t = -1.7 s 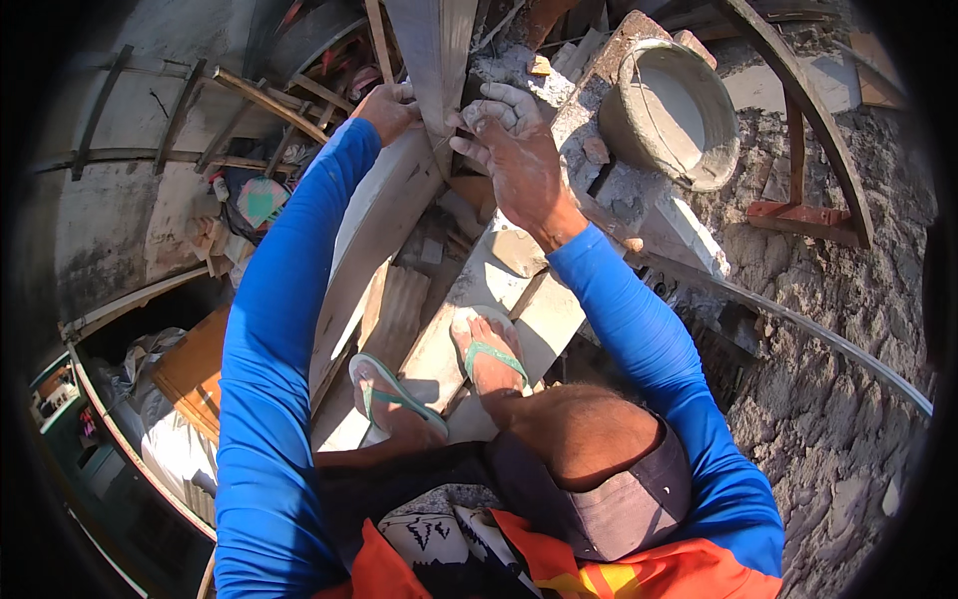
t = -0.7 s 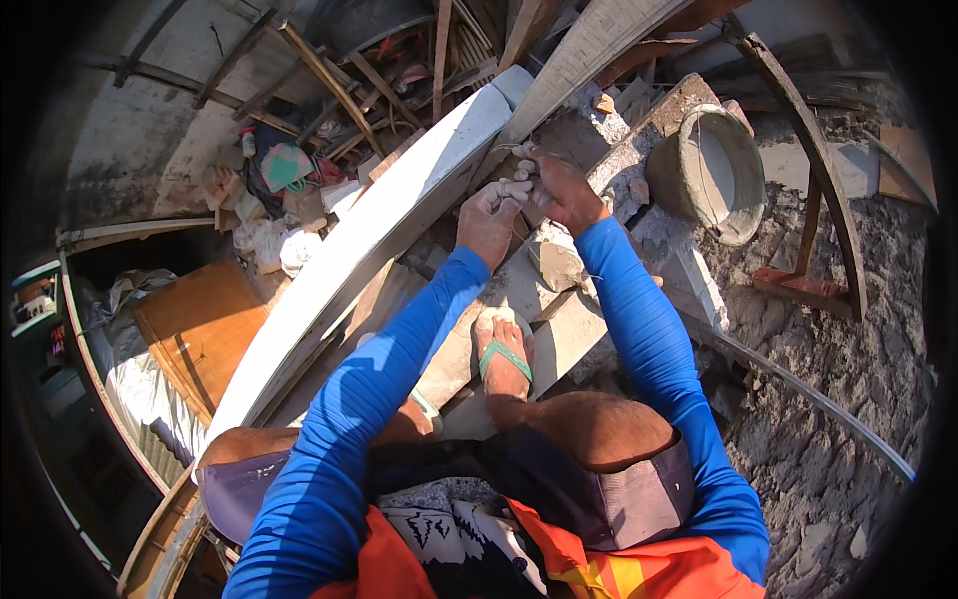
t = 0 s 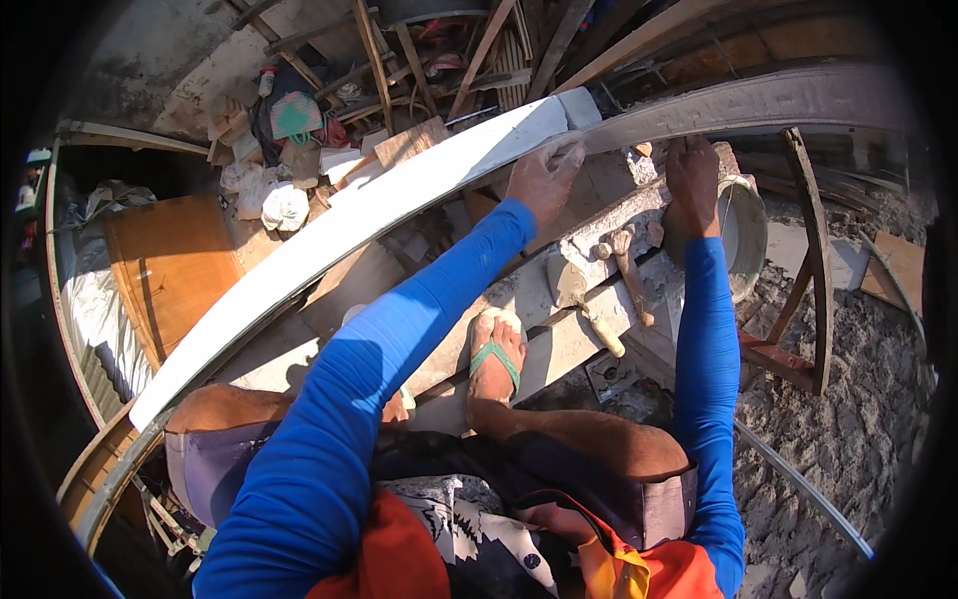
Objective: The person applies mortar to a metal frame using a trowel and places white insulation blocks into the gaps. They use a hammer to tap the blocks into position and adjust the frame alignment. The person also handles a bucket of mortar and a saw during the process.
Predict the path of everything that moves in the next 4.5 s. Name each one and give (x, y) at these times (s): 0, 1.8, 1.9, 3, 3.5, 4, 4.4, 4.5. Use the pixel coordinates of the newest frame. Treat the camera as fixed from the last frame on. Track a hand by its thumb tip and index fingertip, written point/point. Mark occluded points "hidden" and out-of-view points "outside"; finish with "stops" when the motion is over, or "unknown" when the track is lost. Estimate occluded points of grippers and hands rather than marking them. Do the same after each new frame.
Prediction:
left hand: (583, 152)/(574, 137) (602, 32)/(594, 23) (613, 33)/(606, 25) (99, 258)/(100, 229) (132, 365)/(129, 343) (162, 432)/(162, 418) (227, 533)/(224, 529) (260, 534)/(256, 539)
right hand: (676, 131)/(675, 128) (657, 93)/(634, 71) (654, 86)/(631, 65) (662, 162)/(652, 133) (650, 92)/(652, 84) (670, 87)/(654, 62) (670, 86)/(663, 75) (646, 81)/(639, 70)

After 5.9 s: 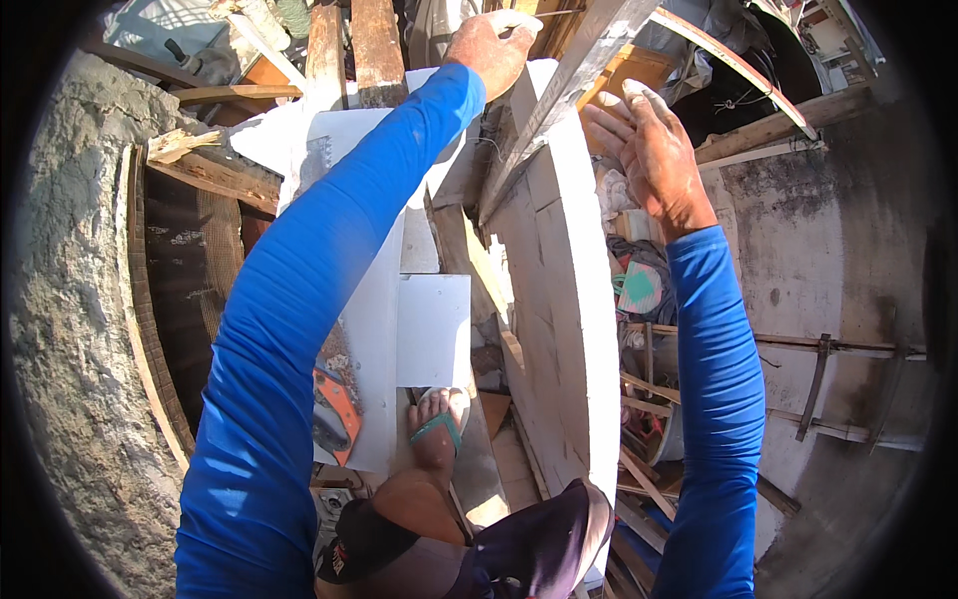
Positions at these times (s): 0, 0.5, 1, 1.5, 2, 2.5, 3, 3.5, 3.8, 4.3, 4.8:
thin white string line: (557, 13) (689, 84) (622, 38) (644, 10) (634, 85) (620, 157) (604, 219) (631, 271) hidden hidden hidden
left hand: (535, 35)/(535, 31) (571, 35)/(581, 49) (564, 14)/(566, 25) (560, 7)/(568, 24) (464, 47)/(475, 49) outside (514, 116)/(519, 126) (507, 79)/(498, 72) (508, 67)/(513, 64) (496, 82)/(495, 78) (513, 54)/(504, 44)
right hand: (645, 106)/(632, 98) (682, 26)/(675, 23) (638, 63)/(630, 67) (613, 88)/(605, 92) (587, 114)/(589, 107) (577, 91)/(569, 79) (535, 198)/(527, 177) (561, 222)/(560, 215) (580, 172)/(585, 157) (569, 124)/(561, 125) (565, 165)/(564, 170)

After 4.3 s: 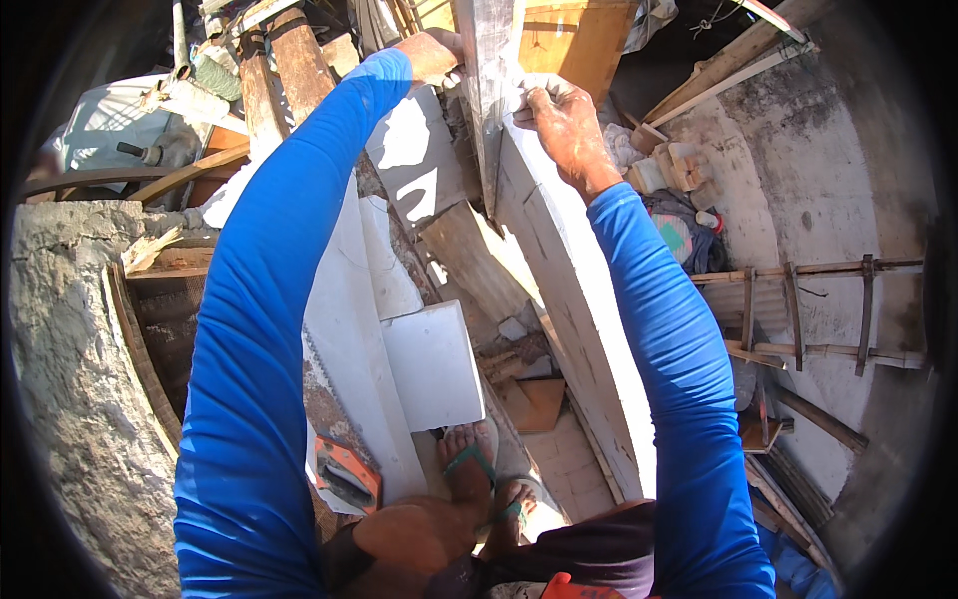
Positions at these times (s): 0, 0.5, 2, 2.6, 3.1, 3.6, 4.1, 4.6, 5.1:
thin white string line: hidden hidden (678, 424) hidden hidden hidden hidden (630, 499) (477, 41)
left hand: (441, 72)/(441, 68) (448, 36)/(437, 28) (362, 39)/(357, 38) outside/(347, 2) (430, 29)/(411, 16) (444, 59)/(421, 21) (456, 50)/(421, 19) (428, 31)/(383, 13) (431, 13)/(444, 27)
right hand: (532, 95)/(525, 99) (541, 146)/(545, 149) (538, 66)/(543, 93) (528, 81)/(534, 108) (538, 80)/(549, 100) (543, 131)/(552, 142) (572, 248)/(573, 243) (541, 204)/(540, 189) (442, 163)/(445, 168)

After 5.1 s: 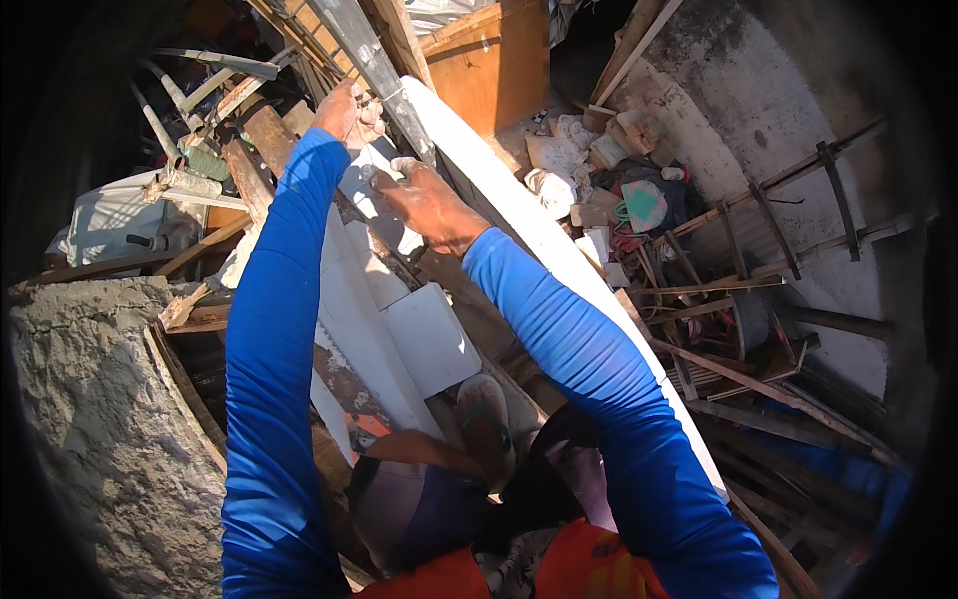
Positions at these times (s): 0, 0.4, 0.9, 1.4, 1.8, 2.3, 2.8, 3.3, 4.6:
thin white string line: (389, 94) (456, 129) (541, 140) (511, 172) (492, 166) (470, 176) (465, 185) (484, 211) (521, 234)
left hand: (357, 83)/(368, 90) (376, 89)/(388, 91) (379, 56)/(387, 63) (384, 47)/(396, 36) (369, 38)/(382, 29) (312, 8)/outside outside outside (272, 295)/(257, 270)
right hand: (386, 177)/(393, 182) (487, 150)/(496, 175) (579, 23)/(586, 33) outside outside outside outside outside (477, 307)/(467, 277)

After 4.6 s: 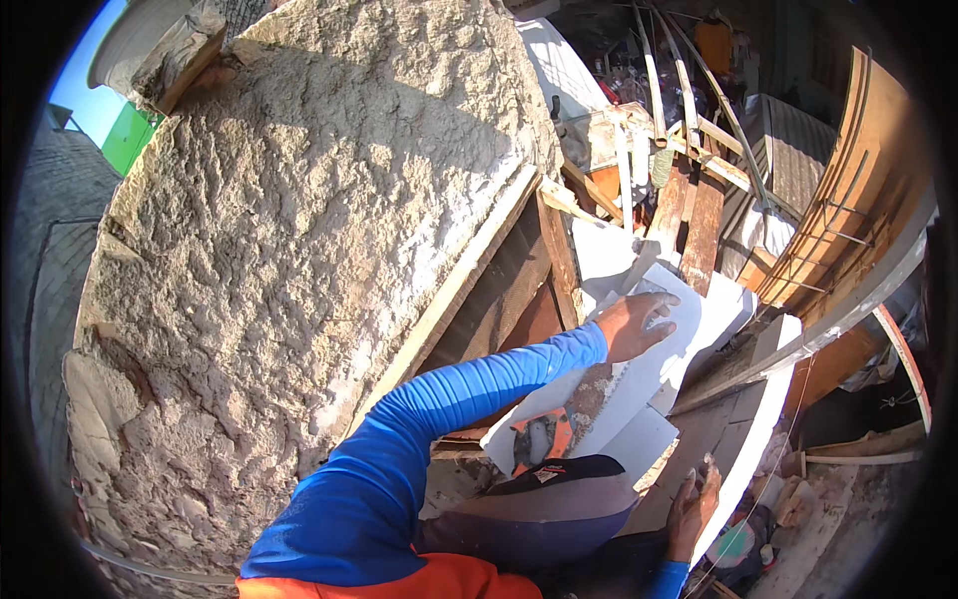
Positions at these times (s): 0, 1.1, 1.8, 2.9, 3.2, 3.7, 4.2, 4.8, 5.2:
hand saw with orange handle: (584, 397) (584, 397) (584, 397) (587, 381) (588, 386) (598, 386) (600, 381) (591, 384) (591, 384)
left hand: (671, 331)/(673, 303) (524, 432)/(529, 413) (500, 434)/(473, 415) (500, 421)/(500, 414) (508, 422)/(508, 417) (522, 420)/(521, 417) (543, 418)/(537, 403) (476, 474)/(471, 450) (504, 483)/(504, 464)
right hand: (695, 475)/(711, 458) (629, 456)/(640, 439) (644, 435)/(656, 425) (554, 464)/(595, 462) (555, 464)/(597, 462) (576, 461)/(616, 456) (580, 458)/(622, 452) (583, 590)/(601, 583) outside

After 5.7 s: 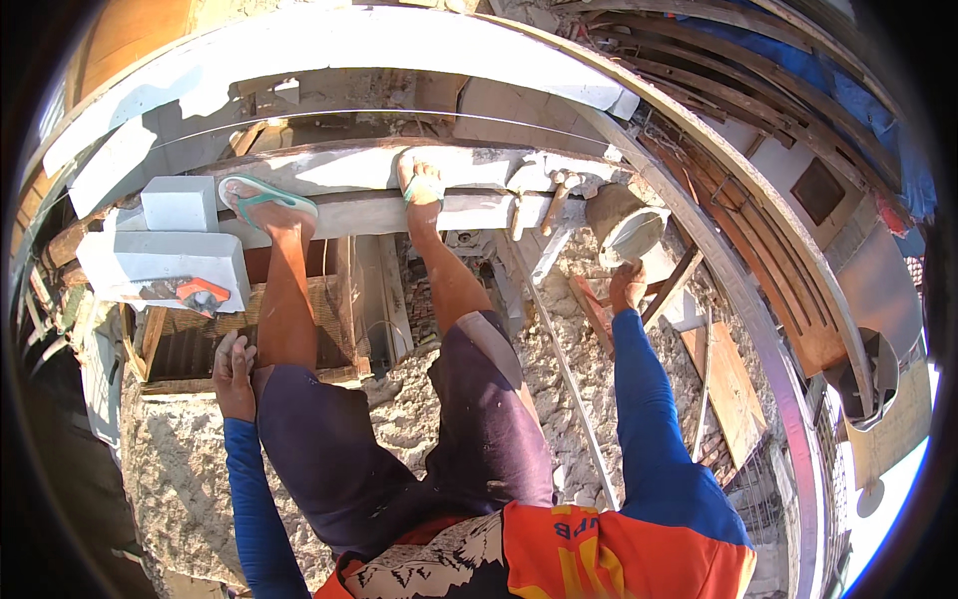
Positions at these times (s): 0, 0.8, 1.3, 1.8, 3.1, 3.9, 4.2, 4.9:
mortar bucket: (629, 232) (629, 232) (332, 231) (284, 212) (289, 230) (295, 231) (300, 230) (299, 175)
wooden-handled trowel: (522, 192) (522, 192) (522, 192) (521, 190) (265, 16) (192, 36) (219, 24) (266, 177)
left hand: (235, 347)/(234, 331) (443, 316)/(430, 299) (384, 326)/(377, 319) (239, 308)/(244, 298) (257, 313)/(248, 293) (250, 296)/(249, 284) (254, 296)/(261, 293) (258, 273)/(261, 258)
right hand: (624, 265)/(628, 259) (647, 322)/(646, 309) (486, 310)/(494, 297) (511, 229)/(523, 220) (266, 11)/(280, 0) (207, 27)/(219, 14) (250, 10)/outside (282, 188)/(272, 168)

